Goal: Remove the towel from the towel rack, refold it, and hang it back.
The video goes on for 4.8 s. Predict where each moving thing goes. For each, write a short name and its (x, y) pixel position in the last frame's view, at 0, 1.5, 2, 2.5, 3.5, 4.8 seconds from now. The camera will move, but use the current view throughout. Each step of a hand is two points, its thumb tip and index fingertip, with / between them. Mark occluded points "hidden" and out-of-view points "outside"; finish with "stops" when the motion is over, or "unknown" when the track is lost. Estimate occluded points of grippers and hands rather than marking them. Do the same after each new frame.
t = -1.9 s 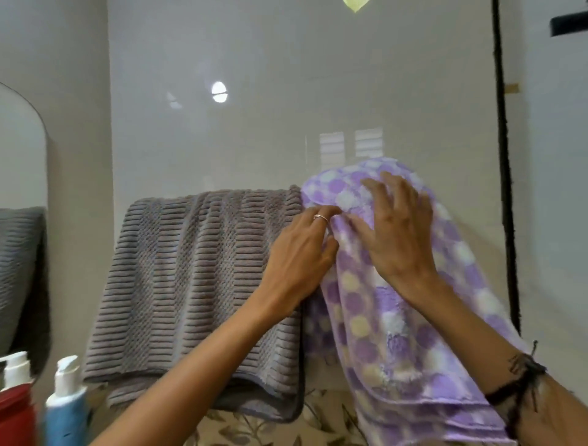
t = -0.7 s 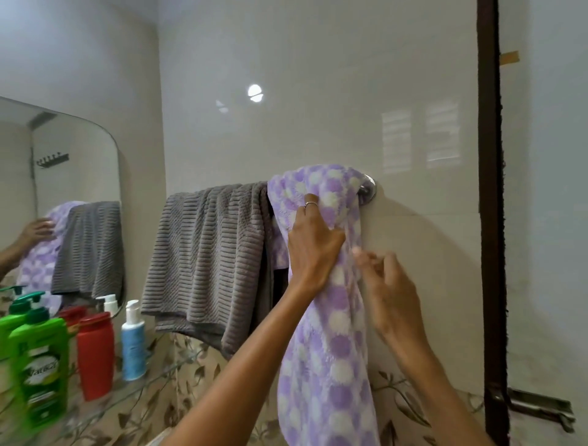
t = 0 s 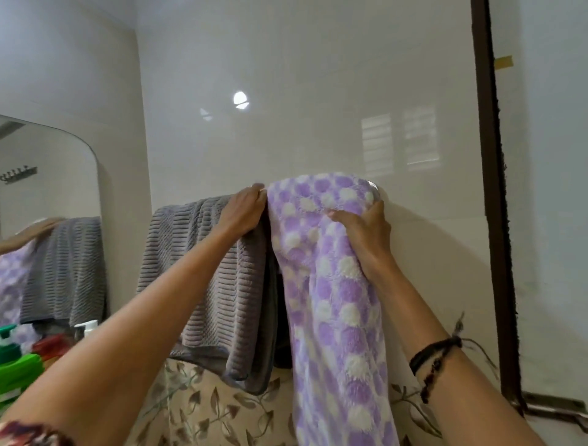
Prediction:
purple and white dotted towel: (335, 303) (317, 364) outside outside outside outside
left hand: (261, 194)/(263, 189) (272, 196)/(273, 194) (352, 437)/(335, 351) (372, 344)/(348, 327) (374, 396)/(356, 372) outside
right hand: (330, 209)/(360, 190) (371, 328)/(368, 326) (407, 375)/(404, 396) outside/(399, 425) outside/(437, 437) outside

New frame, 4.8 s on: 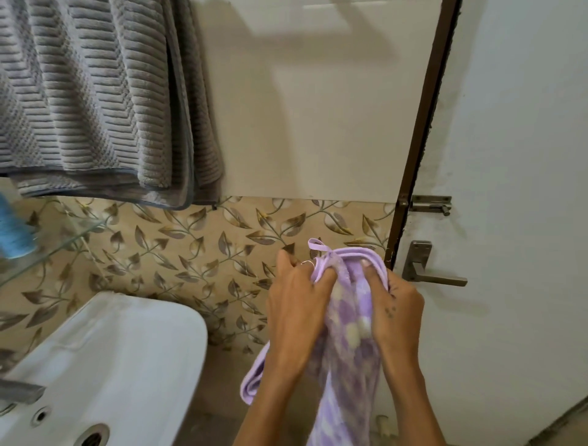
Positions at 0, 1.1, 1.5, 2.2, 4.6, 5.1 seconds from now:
purple and white dotted towel: (347, 340) (328, 363) (341, 356) (301, 246) (179, 75) (181, 84)
left hand: (329, 261)/(318, 290) (306, 338)/(293, 318) (241, 341)/(237, 345) (264, 211)/(218, 163) outside unknown
right hand: (365, 263)/(359, 276) (348, 291)/(347, 278) (361, 289)/(362, 268) (410, 180)/(430, 176) outside unknown

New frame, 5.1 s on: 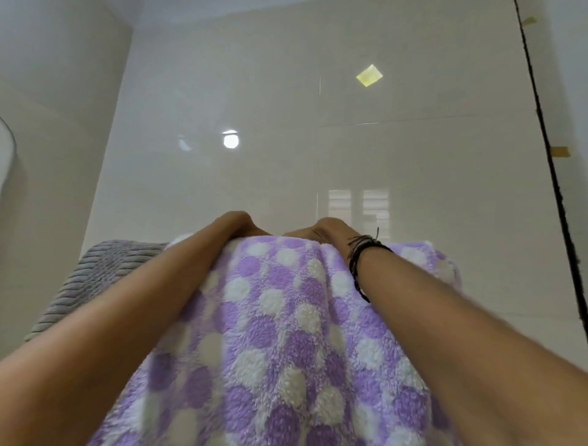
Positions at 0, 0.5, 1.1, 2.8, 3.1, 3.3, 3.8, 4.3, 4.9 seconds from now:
purple and white dotted towel: (279, 375) (277, 383) (277, 428) (286, 376) (305, 369) (302, 393) (300, 410) (304, 405) (322, 390)

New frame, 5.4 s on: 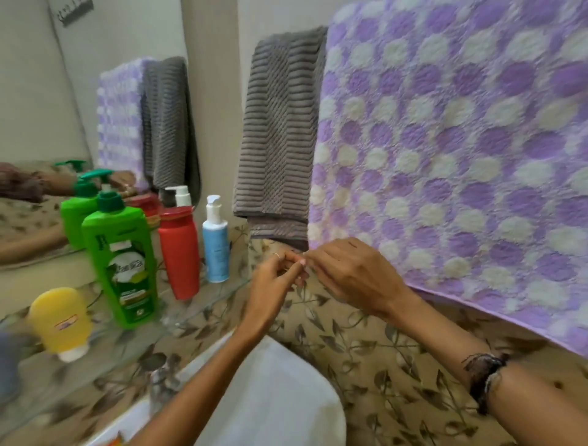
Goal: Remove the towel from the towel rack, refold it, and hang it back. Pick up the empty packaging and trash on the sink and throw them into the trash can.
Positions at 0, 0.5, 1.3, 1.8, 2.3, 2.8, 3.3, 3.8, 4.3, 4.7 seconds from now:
clear plastic tray: hidden (247, 340) (246, 355) outside outside outside outside stops
left hand: (303, 261)/(306, 267) (265, 353)/(272, 358) (229, 375)/(225, 374) outside unknown
right hand: (314, 262)/(309, 254) (270, 347)/(264, 347) (267, 345)/(264, 338) outside/(272, 432) outside outside outside unknown

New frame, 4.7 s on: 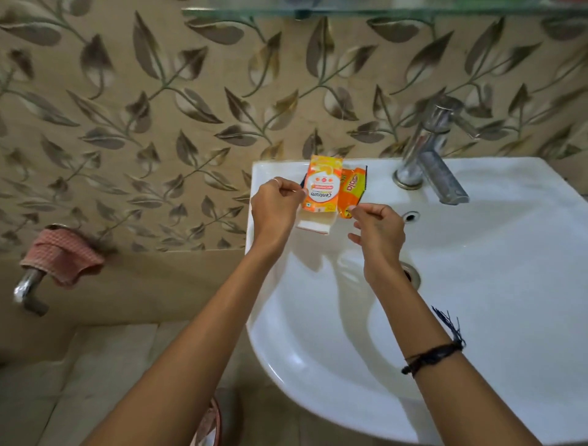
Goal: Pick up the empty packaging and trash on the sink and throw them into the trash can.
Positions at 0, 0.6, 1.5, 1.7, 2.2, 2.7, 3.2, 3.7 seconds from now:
orange and yellow Centrum box: (322, 191) (292, 193) outside outside outside outside hidden hidden
orange and clear scrub pad wrapper: (350, 190) (350, 190) (350, 190) (350, 190) (350, 190) (350, 190) (337, 187) (269, 221)
left hand: (301, 189)/(301, 190) (279, 196)/(275, 194) outside outside (116, 438)/(122, 431) (177, 264)/(169, 266) (292, 187)/(294, 177) (216, 245)/(212, 227)
right hand: (353, 204)/(357, 204) (314, 195)/(311, 202) outside/(172, 445) (176, 444)/outside (125, 426)/(116, 439) (176, 249)/(162, 260) (356, 193)/(362, 203) (272, 250)/(278, 240)

